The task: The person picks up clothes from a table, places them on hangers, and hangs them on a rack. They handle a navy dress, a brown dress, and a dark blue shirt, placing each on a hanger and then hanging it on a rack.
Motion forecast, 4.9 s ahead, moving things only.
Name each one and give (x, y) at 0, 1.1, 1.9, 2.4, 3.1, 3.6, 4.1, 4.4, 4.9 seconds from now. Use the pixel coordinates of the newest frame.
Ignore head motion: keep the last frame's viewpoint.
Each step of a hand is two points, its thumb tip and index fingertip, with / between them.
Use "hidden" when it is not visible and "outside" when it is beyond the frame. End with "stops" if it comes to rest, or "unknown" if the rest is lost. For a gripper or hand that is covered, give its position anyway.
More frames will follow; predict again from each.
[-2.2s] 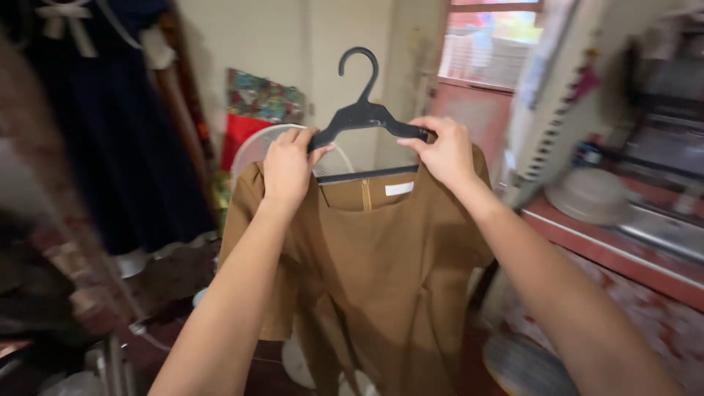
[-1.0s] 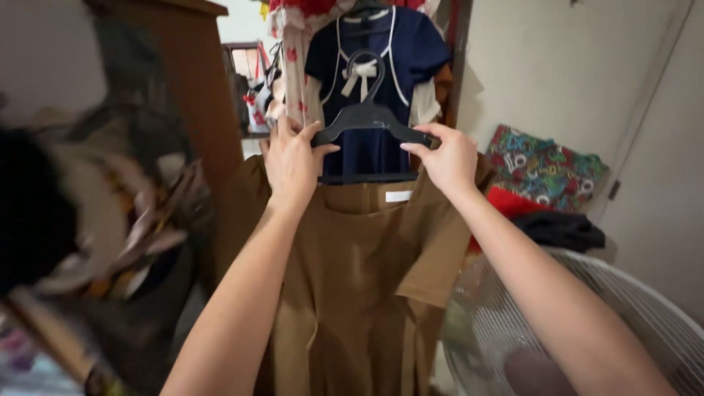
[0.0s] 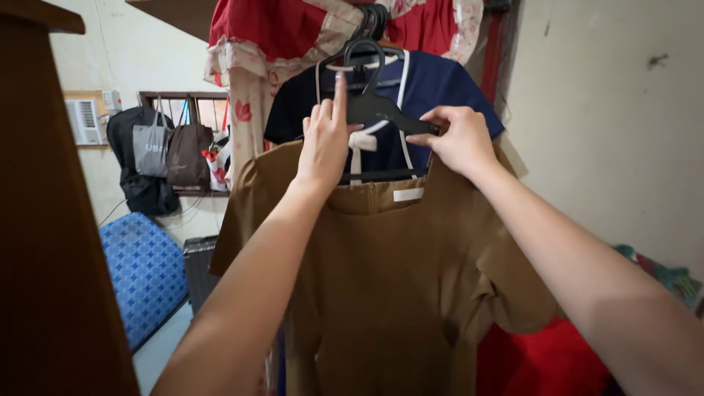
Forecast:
brown dress on hanger: (380, 280) (378, 220) (405, 207) (355, 234) (259, 221) stops
navy dress with white bow on hanger: (391, 154) (389, 126) (652, 169) (686, 263) outside outside (379, 288) (346, 196) (333, 189)
left hand: (358, 125)/(339, 75) (345, 86)/(355, 55) (373, 54)/(375, 33) (378, 83)/(381, 35) (564, 303)/(480, 239) (447, 332)/(512, 303) (283, 188)/(324, 189) (244, 117)/(269, 111) (260, 147)/(262, 145)
right hand: (412, 139)/(424, 122) (411, 86)/(418, 74) (653, 13)/outside unknown

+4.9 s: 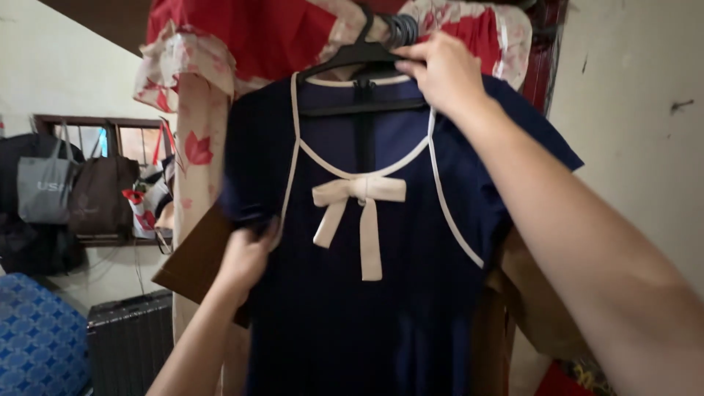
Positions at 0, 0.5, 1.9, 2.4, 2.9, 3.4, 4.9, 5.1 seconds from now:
navy dress with white bow on hanger: (368, 270) (368, 264) (402, 261) (383, 276) (365, 282) (384, 278) stops
left hand: (268, 215)/(266, 208) (275, 222)/(290, 240) (313, 284)/(288, 264) (291, 283)/(232, 275) (300, 316)/(276, 303) (321, 317)/(280, 292) (343, 392)/(326, 349) (337, 393)/(315, 353)
right hand: (399, 67)/(398, 51) (409, 68)/(430, 62) (407, 119)/(425, 89) (411, 113)/(426, 85) (437, 289)/(447, 292) (440, 293)/(444, 274) (383, 378)/(372, 348) (367, 387)/(359, 354)

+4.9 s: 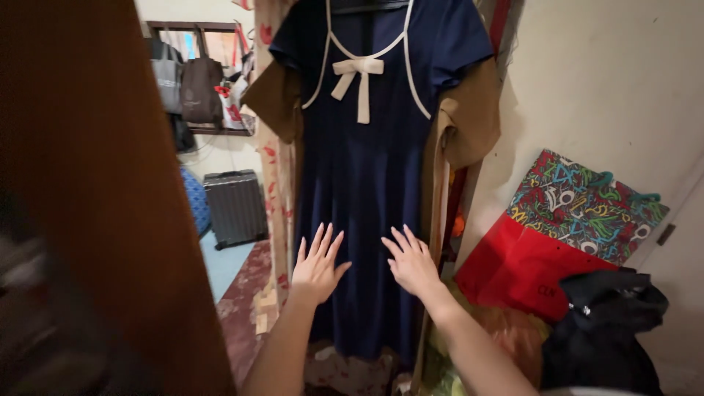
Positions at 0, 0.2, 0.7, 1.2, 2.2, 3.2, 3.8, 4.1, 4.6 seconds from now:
left hand: (350, 263)/(341, 231) (344, 262)/(329, 231) (326, 286)/(314, 255) outside/(176, 362) unknown
right hand: (390, 261)/(385, 237) (374, 264)/(372, 240) (357, 283)/(355, 262) (223, 367)/(214, 345) unknown

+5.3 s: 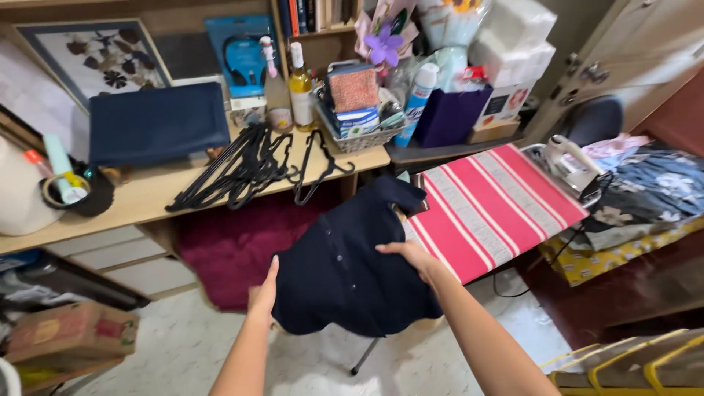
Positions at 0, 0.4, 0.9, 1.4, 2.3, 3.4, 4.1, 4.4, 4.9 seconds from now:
dark blue buttoned shirt: (350, 270) (335, 278) (352, 248) (386, 151) (467, 110) (471, 230) (441, 246) (449, 224) (449, 224)
stack of green and tan clothes: (330, 341) (365, 340) (350, 315) (406, 222) (526, 179) (440, 287) (385, 269) stops
left hand: (277, 259)/(267, 278) (268, 289)/(275, 291) (259, 213)/(262, 212) (303, 164)/(298, 173) (399, 107)/(408, 110) (452, 259)/(431, 226) (356, 225)/(348, 218) (281, 215)/(270, 202) (215, 169)/(209, 147)
right hand: (378, 250)/(384, 252) (366, 221)/(355, 217) (409, 175)/(393, 179) (464, 76)/(445, 76) (597, 61)/(561, 66) (549, 223)/(531, 207) (459, 192)/(462, 170) (378, 179)/(379, 154) (319, 181)/(329, 161)

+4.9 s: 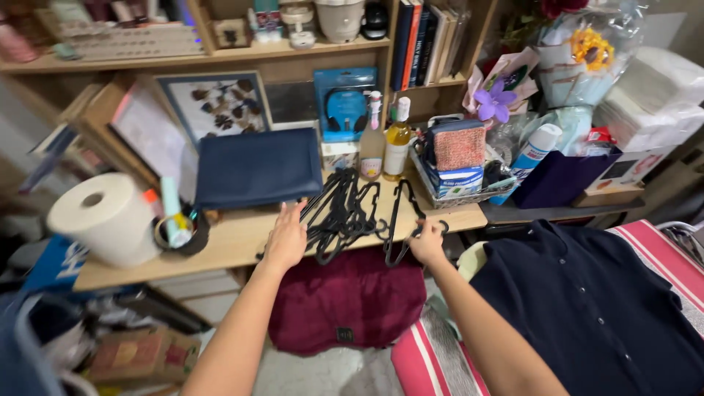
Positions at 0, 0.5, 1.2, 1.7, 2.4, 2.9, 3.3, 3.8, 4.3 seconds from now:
dark blue buttoned shirt: (583, 308) (583, 308) (583, 308) (583, 308) (553, 319) (563, 320) (528, 309) (531, 311) (572, 326)
black plastic hanger: (407, 220) (397, 238) (408, 196) (547, 222) (589, 243) (548, 248) (509, 239) (549, 226) (700, 199)
left hand: (305, 225)/(302, 201) (346, 213)/(347, 191) (377, 216)/(379, 200) (476, 226)/(488, 221) (476, 256)/(467, 248) (478, 255)/(469, 253) (475, 242)/(456, 244) (500, 232)/(479, 230) (605, 214)/(580, 204)
right hand: (405, 239)/(418, 218) (401, 251)/(402, 254) (432, 204)/(420, 219) (598, 236)/(588, 251) (614, 231)/(614, 243) (551, 223)/(546, 231) (501, 234)/(501, 242) (506, 251)/(517, 239) (511, 247)/(498, 226)

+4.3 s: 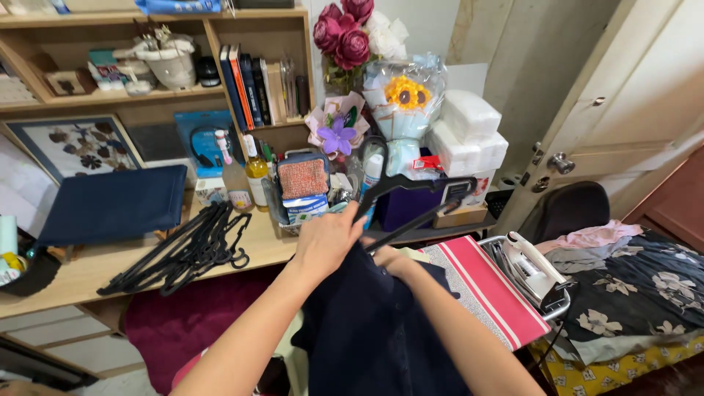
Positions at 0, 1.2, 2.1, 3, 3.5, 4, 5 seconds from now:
dark blue buttoned shirt: (368, 324) outside (284, 381) (249, 364) (250, 324) outside (253, 277)
black plastic hanger: (401, 200) (335, 171) (330, 164) (319, 168) (282, 174) (275, 158) (290, 54)
left hand: (364, 219)/(351, 212) (278, 201)/(261, 187) (303, 164)/(283, 140) (296, 164)/(267, 144) (261, 182)/(237, 166) (258, 154)/(235, 140) (245, 78)/(201, 74)
right hand: (365, 262)/(353, 243) (422, 154)/(412, 137) (327, 231)/(318, 224) (272, 227)/(269, 212) (352, 180)/(349, 165) (360, 154)/(357, 144) (367, 75)/(377, 53)

